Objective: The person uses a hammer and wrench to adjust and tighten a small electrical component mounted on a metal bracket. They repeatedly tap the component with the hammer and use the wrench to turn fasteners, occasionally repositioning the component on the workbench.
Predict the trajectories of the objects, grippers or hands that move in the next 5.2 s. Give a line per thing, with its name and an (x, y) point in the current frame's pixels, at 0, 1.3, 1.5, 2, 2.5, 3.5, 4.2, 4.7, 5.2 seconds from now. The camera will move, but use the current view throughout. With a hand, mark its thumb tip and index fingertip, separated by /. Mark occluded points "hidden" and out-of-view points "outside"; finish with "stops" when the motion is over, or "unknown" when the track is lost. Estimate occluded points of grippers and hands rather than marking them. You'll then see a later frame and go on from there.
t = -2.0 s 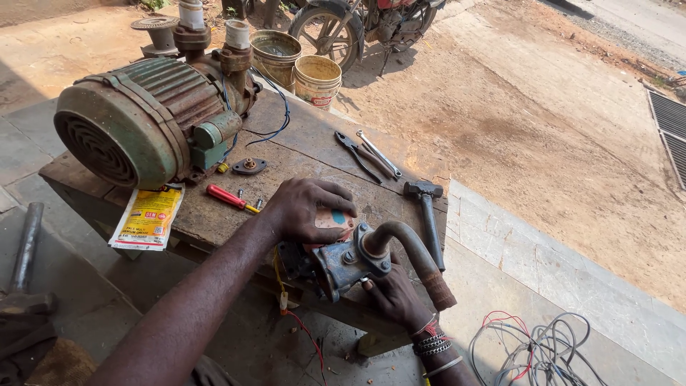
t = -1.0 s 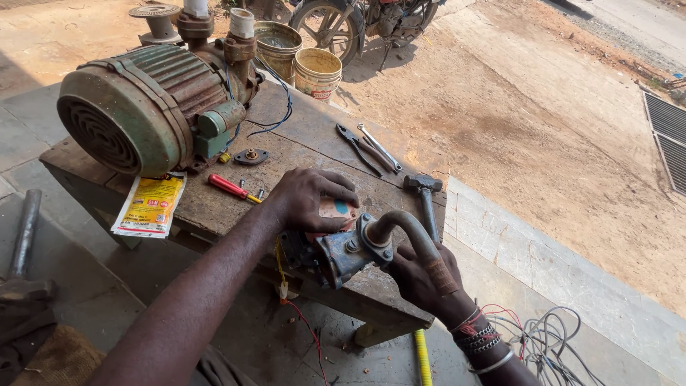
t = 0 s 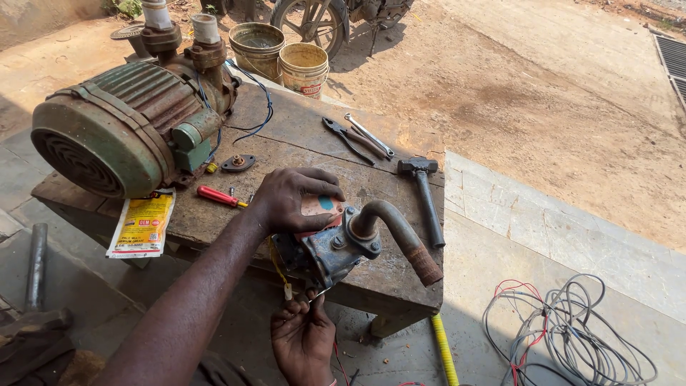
small water pump with pink cover and bent pipe: (324, 241) (329, 245) (335, 245) (358, 232) (357, 236) (356, 247) (360, 245) (357, 248) (355, 237)
small open-ended steel wrench: (318, 295) (320, 306) (344, 298) (383, 285) (372, 289) hidden hidden hidden (389, 285)
left hand: (333, 225)/(337, 199) (337, 225)/(340, 203) (341, 224)/(340, 201) (350, 215)/(336, 193) (348, 218)/(335, 193) (347, 243)/(342, 205) (351, 241)/(344, 205) (347, 245)/(343, 208) (346, 237)/(340, 201)
right hand: (324, 296)/(311, 293) (334, 301)/(316, 295) (344, 300)/(330, 296) (380, 288)/(387, 285) (367, 288)/(374, 281) (367, 285)/(376, 282) (372, 288)/(381, 283) (368, 288)/(375, 287) (388, 290)/(391, 286)

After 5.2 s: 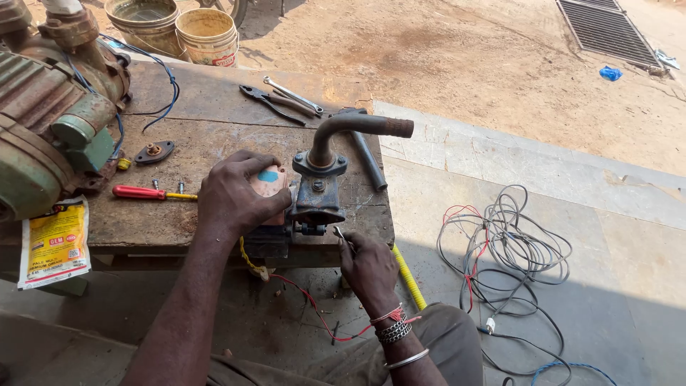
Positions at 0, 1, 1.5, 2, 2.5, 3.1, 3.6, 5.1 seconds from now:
small open-ended steel wrench: (342, 236) hidden hidden hidden hidden (331, 243) (350, 264) hidden
right hand: (342, 240)/(344, 237) (330, 204)/(340, 215) (330, 238)/(329, 227) (326, 252)/(337, 242) (323, 255)/(333, 255) (329, 272)/(337, 275) (352, 281)/(362, 281) (329, 248)/(336, 253)

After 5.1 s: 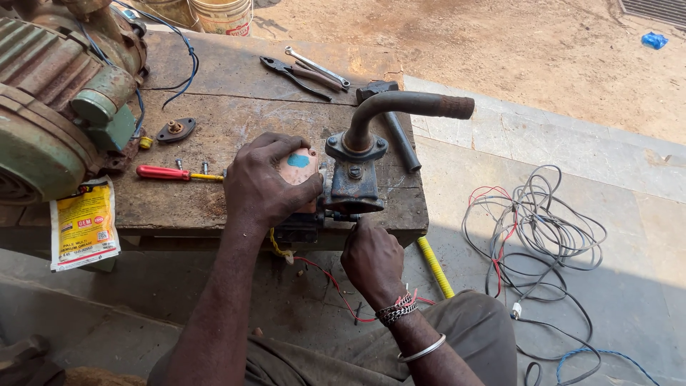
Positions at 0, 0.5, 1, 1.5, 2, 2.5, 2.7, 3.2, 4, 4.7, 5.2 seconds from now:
small water pump with pink cover and bent pipe: (326, 186) (324, 186) (318, 184) (313, 181) (312, 180) (319, 181) (319, 182) stops
small open-ended steel wrench: hidden hidden (351, 220) (345, 226) (366, 221) (356, 214) (355, 215) (353, 228) (360, 218) (355, 227) (365, 221)
right hand: (355, 231)/(363, 235) (355, 237)/(361, 243) (349, 237)/(355, 242) (340, 237)/(347, 252) (366, 233)/(373, 245) (359, 226)/(371, 240) (358, 227)/(366, 236) (348, 240)/(355, 248) (363, 226)/(375, 242) (351, 237)/(359, 248) (365, 230)/(378, 249)

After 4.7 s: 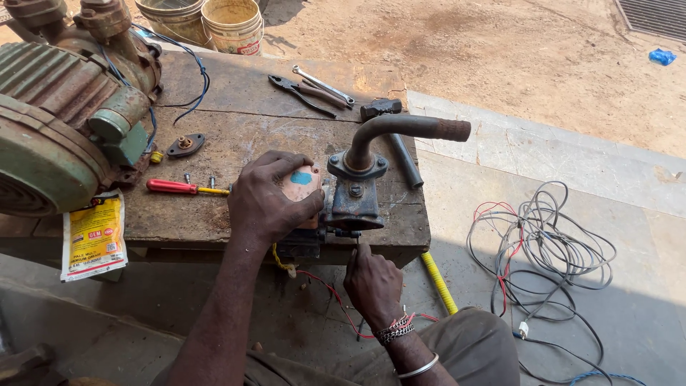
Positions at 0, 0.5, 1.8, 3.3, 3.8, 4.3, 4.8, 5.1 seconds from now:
small water pump with pink cover and bent pipe: (327, 202) (324, 202) (328, 189) (317, 189) (319, 192) (316, 191) (310, 194) (306, 194)
small open-ended steel wrench: (358, 241) (368, 236) hidden (400, 179) stops
left hand: (319, 199)/(305, 163) (316, 198)/(304, 166) (310, 156)/(308, 136) (270, 145)/(277, 173) (260, 164)/(262, 160) (244, 158)/(261, 173) (242, 156)/(259, 171) (239, 152)/(258, 166)
right hand: (354, 252)/(362, 263) (367, 245)/(381, 264) (357, 168)/(369, 137) (358, 215)/(349, 214) (357, 222)/(353, 209) (372, 208)/(367, 201) (355, 190)/(347, 183) (362, 195)/(361, 186)

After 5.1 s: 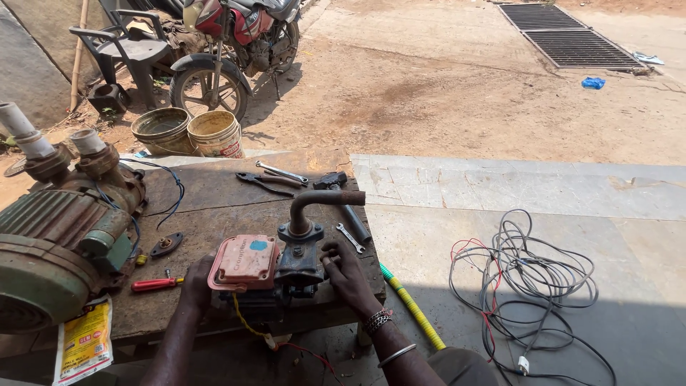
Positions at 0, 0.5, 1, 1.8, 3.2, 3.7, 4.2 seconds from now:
small water pump with pink cover and bent pipe: (275, 268) (275, 268) (287, 266) (302, 261) (307, 253) (311, 254) (302, 257)
hammer with metal pipe handle: (345, 207) (345, 207) (344, 205) (389, 313) (265, 277) (274, 269) (348, 347)
left hand: (212, 243)/(232, 251) (213, 243)/(232, 251) (222, 255)/(236, 244) (231, 247)/(250, 255) (231, 248)/(245, 256) (232, 249)/(244, 260) (234, 237)/(251, 250)
right hand: (325, 259)/(324, 251) (317, 286)/(319, 278) (350, 226)/(363, 209) (364, 319)/(367, 307) (261, 286)/(273, 259) (275, 275)/(281, 250) (357, 334)/(363, 304)

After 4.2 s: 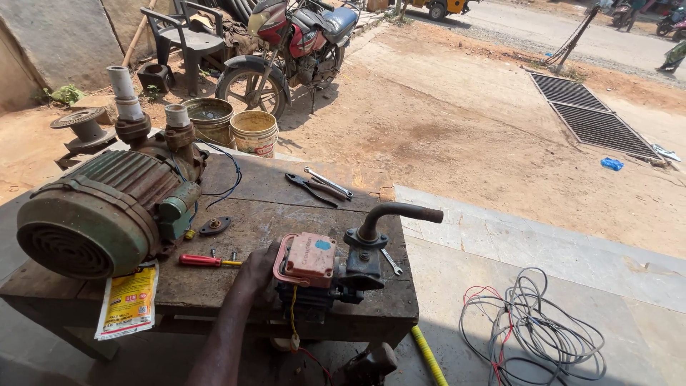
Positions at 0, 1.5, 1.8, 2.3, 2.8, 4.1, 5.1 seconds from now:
small water pump with pink cover and bent pipe: (333, 268) (330, 270) (332, 267) (330, 275) (335, 263) (318, 260) (317, 263)
hammer with metal pipe handle: (367, 367) (396, 256) (396, 256) (396, 256) (396, 256) (393, 247) (395, 247)
left hand: (278, 234)/(285, 250) (251, 260)/(257, 250) (263, 266)/(272, 252) (251, 243)/(253, 245) (273, 246)/(277, 240) (268, 225)/(271, 245) (266, 228)/(266, 246)
right hand: (377, 355)/(385, 327) (359, 300)/(362, 275) (352, 304)/(355, 279) (358, 306)/(357, 284) (351, 288)/(360, 257) (400, 261)/(398, 252) (347, 294)/(348, 277)

